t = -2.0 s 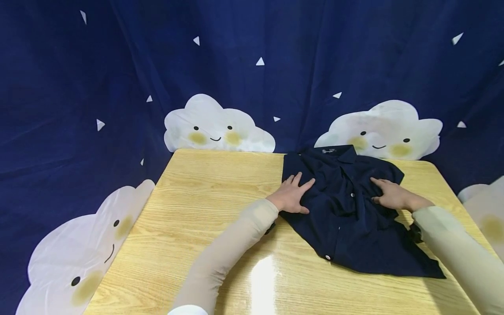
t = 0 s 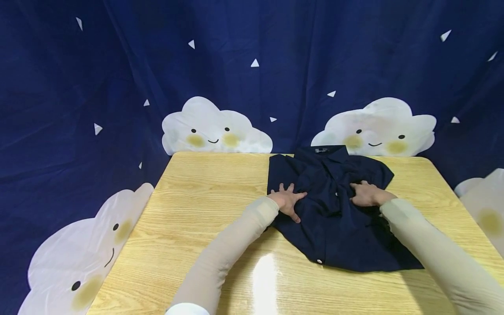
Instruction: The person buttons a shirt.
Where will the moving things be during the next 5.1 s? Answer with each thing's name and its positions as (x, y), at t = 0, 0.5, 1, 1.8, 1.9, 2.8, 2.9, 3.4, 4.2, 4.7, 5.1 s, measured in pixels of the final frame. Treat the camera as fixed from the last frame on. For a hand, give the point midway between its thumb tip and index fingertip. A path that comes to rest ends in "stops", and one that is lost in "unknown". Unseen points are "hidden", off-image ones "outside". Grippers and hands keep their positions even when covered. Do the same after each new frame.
navy button-up shirt: (335, 210) (327, 210) (319, 210) (309, 210) (307, 210) (296, 210) (294, 210) stops
right hand: (352, 191) (344, 192) (336, 192) (325, 192) (323, 192) (312, 193) (311, 193) (308, 193) (320, 181) (322, 181) (327, 182)

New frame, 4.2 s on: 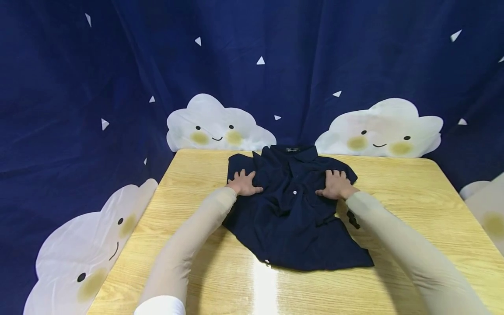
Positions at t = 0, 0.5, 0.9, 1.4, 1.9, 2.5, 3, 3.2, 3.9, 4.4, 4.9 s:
navy button-up shirt: (294, 208) (294, 208) (295, 211) (292, 213) (293, 214) (293, 217) (294, 218) stops
right hand: (323, 180) (325, 181) (331, 182) (337, 184) (338, 185) (336, 194) unknown

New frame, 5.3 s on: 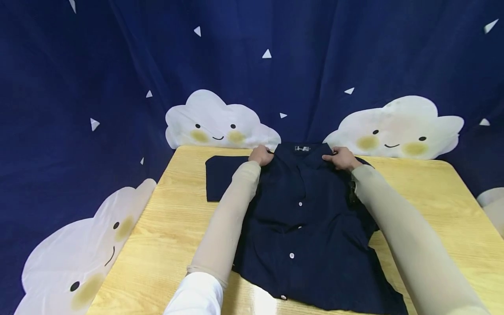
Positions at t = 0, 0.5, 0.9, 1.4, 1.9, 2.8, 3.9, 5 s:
left hand: (274, 153) (269, 158) (268, 156) (269, 149) (273, 149) (284, 150) (266, 188) (263, 224)
right hand: (329, 157) (327, 150) (324, 149) (323, 148) (323, 146) (318, 153) (332, 186) (348, 226)

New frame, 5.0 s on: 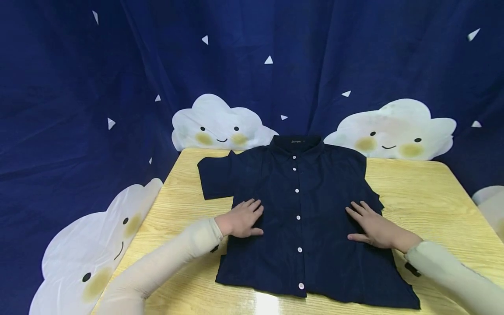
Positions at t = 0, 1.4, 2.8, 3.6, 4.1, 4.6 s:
left hand: (266, 220) (267, 251) (280, 201) (286, 166) (291, 157) (292, 153)
right hand: (347, 222) (358, 242) (346, 217) (322, 181) (313, 165) (305, 156)

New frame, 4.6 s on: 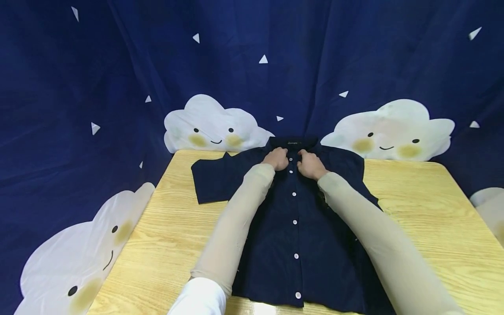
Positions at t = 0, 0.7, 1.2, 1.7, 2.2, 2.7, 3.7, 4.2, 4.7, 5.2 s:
left hand: (289, 155) (291, 160) (289, 162) (289, 159) (291, 160) (293, 159) (296, 158) stops

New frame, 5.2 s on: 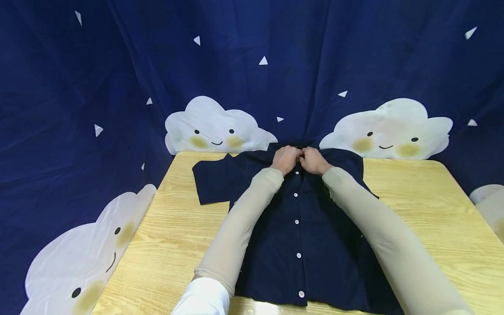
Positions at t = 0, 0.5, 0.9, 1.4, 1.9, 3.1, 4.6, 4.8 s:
left hand: (299, 159) (298, 157) (299, 156) (297, 157) (297, 157) (296, 153) (288, 164) (291, 171)

